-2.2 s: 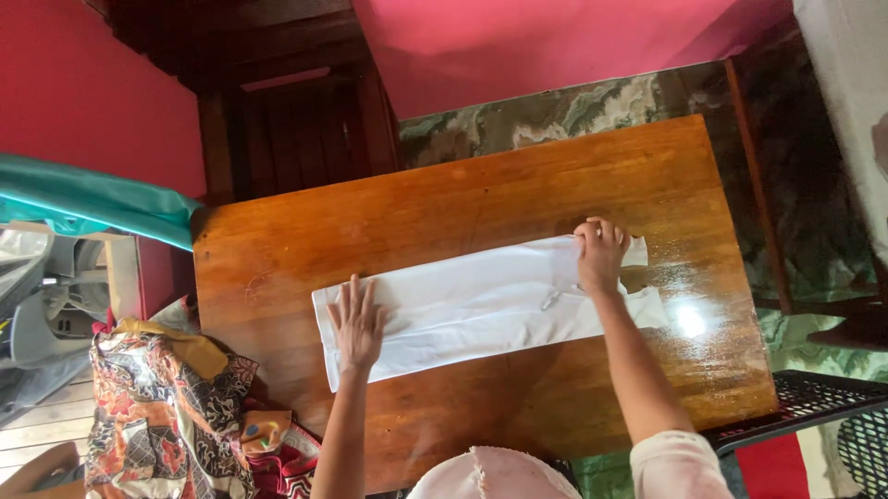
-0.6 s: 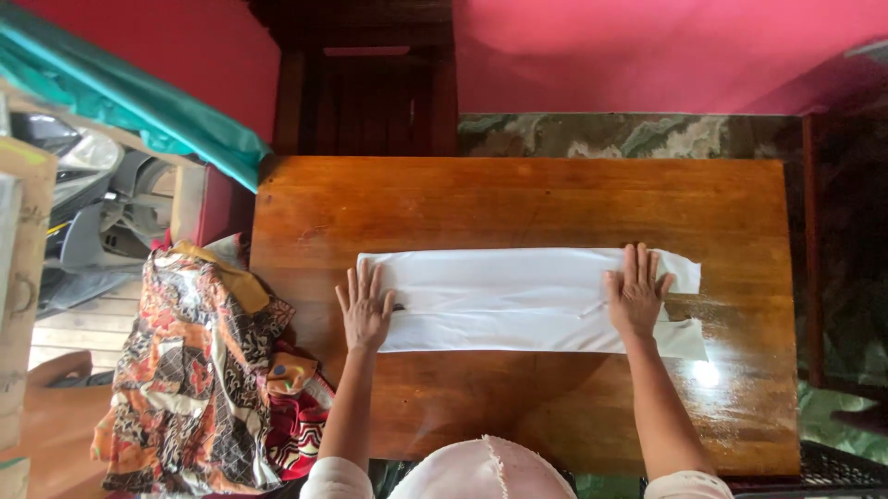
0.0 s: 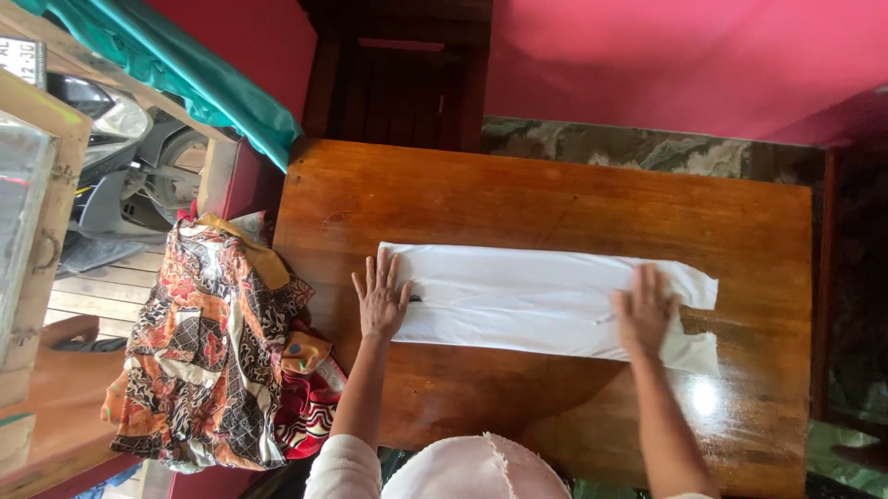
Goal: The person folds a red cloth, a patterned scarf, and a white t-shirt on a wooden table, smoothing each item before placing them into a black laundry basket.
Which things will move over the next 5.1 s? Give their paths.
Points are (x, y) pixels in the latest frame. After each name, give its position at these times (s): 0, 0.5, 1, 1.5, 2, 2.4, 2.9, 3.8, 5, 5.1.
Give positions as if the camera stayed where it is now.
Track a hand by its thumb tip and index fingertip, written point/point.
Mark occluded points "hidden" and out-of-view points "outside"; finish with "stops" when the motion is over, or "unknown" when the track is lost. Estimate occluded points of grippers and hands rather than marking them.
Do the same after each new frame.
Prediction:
white t-shirt: (544, 305) (547, 303) (543, 304) (535, 302) (529, 304) (518, 303) (549, 322) (476, 284) (474, 315) (473, 315)
left hand: (411, 284)/(398, 256) (397, 243)/(396, 241) (451, 291)/(438, 261) (446, 272)/(448, 241) (515, 341)/(523, 332) (629, 404)/(638, 383) (666, 425)/(680, 420) (427, 295)/(419, 293) (422, 268)/(417, 267) (420, 267)/(414, 267)
right hand: (616, 295)/(635, 266) (630, 294)/(654, 267) (630, 295)/(655, 270) (623, 335)/(652, 317) (677, 355)/(699, 343) (658, 318)/(672, 302) (693, 353)/(696, 346) (504, 247)/(512, 228) (506, 266)/(510, 262) (506, 265)/(509, 259)

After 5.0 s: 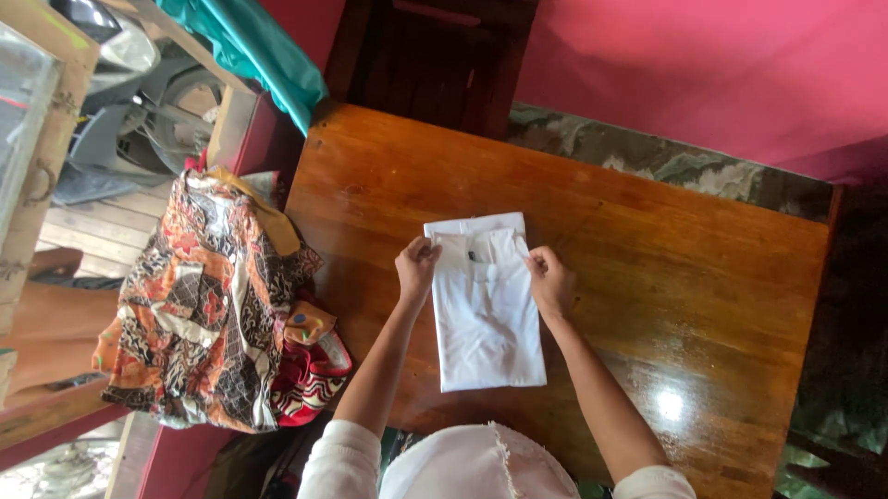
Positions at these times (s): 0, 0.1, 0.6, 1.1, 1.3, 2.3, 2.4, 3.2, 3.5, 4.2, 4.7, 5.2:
white t-shirt: (486, 305) (484, 304) (479, 298) (474, 308) (477, 312) (476, 307) (474, 307) (477, 303) (477, 307) (481, 330) (482, 305) (481, 286)
left hand: (438, 250)/(433, 249) (436, 249)/(430, 248) (510, 370)/(525, 347) (494, 388)/(516, 373) (492, 391)/(516, 374) (499, 327)/(505, 292) (480, 309)/(477, 273) (468, 317)/(451, 283) (463, 374)/(465, 340) (447, 414)/(442, 410) (435, 298)/(440, 291) (433, 250)/(433, 248)
right hand: (525, 260)/(529, 256) (525, 259)/(528, 254) (478, 304)/(462, 282) (451, 335)/(430, 316) (439, 307)/(420, 282) (508, 254)/(515, 232) (490, 274)/(503, 243) (488, 318)/(502, 281) (506, 370)/(509, 330) (532, 406)/(529, 404) (529, 297)/(530, 293) (518, 249)/(523, 247)

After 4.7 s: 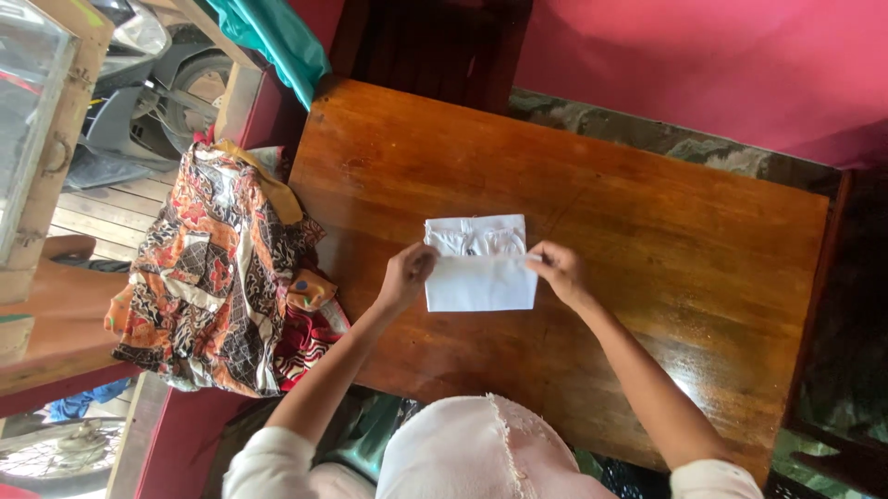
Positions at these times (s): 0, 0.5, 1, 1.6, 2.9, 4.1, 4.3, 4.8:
white t-shirt: (479, 270) (479, 256) (477, 248) (477, 261) outside outside outside outside
left hand: (433, 263)/(438, 256) (432, 220)/(432, 217) (475, 249)/(476, 220) (457, 256)/(438, 227) (730, 486)/(729, 459) (696, 489)/(702, 483) (673, 487)/(679, 478) (669, 482)/(672, 475)
right hand: (525, 263)/(526, 259) (516, 220)/(521, 218) (478, 235)/(481, 210) (497, 249)/(523, 221) outside outside outside outside

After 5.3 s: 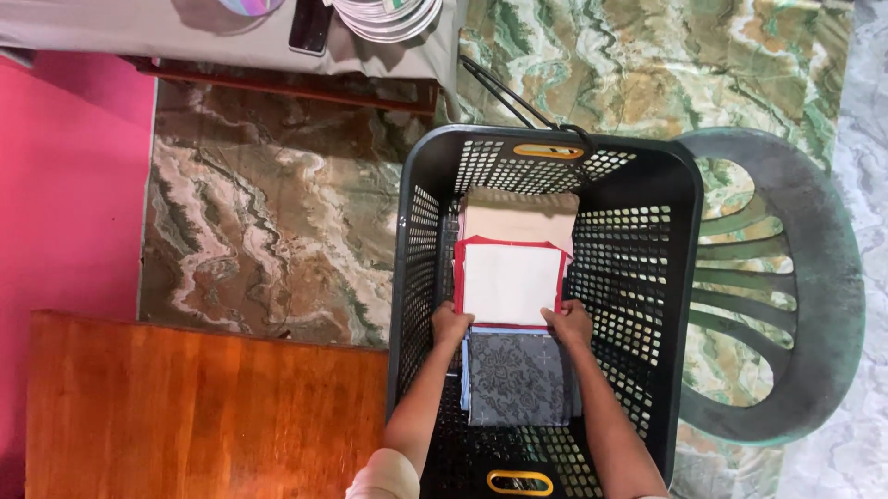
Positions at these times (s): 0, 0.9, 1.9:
white t-shirt: (511, 284) (521, 273) (518, 224)
folded red cloth: (511, 283) (515, 284) (518, 226)
left hand: (474, 318)/(459, 308) (504, 305)/(498, 295) (474, 251)/(467, 210)
right hand: (540, 309)/(560, 306) (551, 281)/(553, 297) (545, 238)/(561, 221)

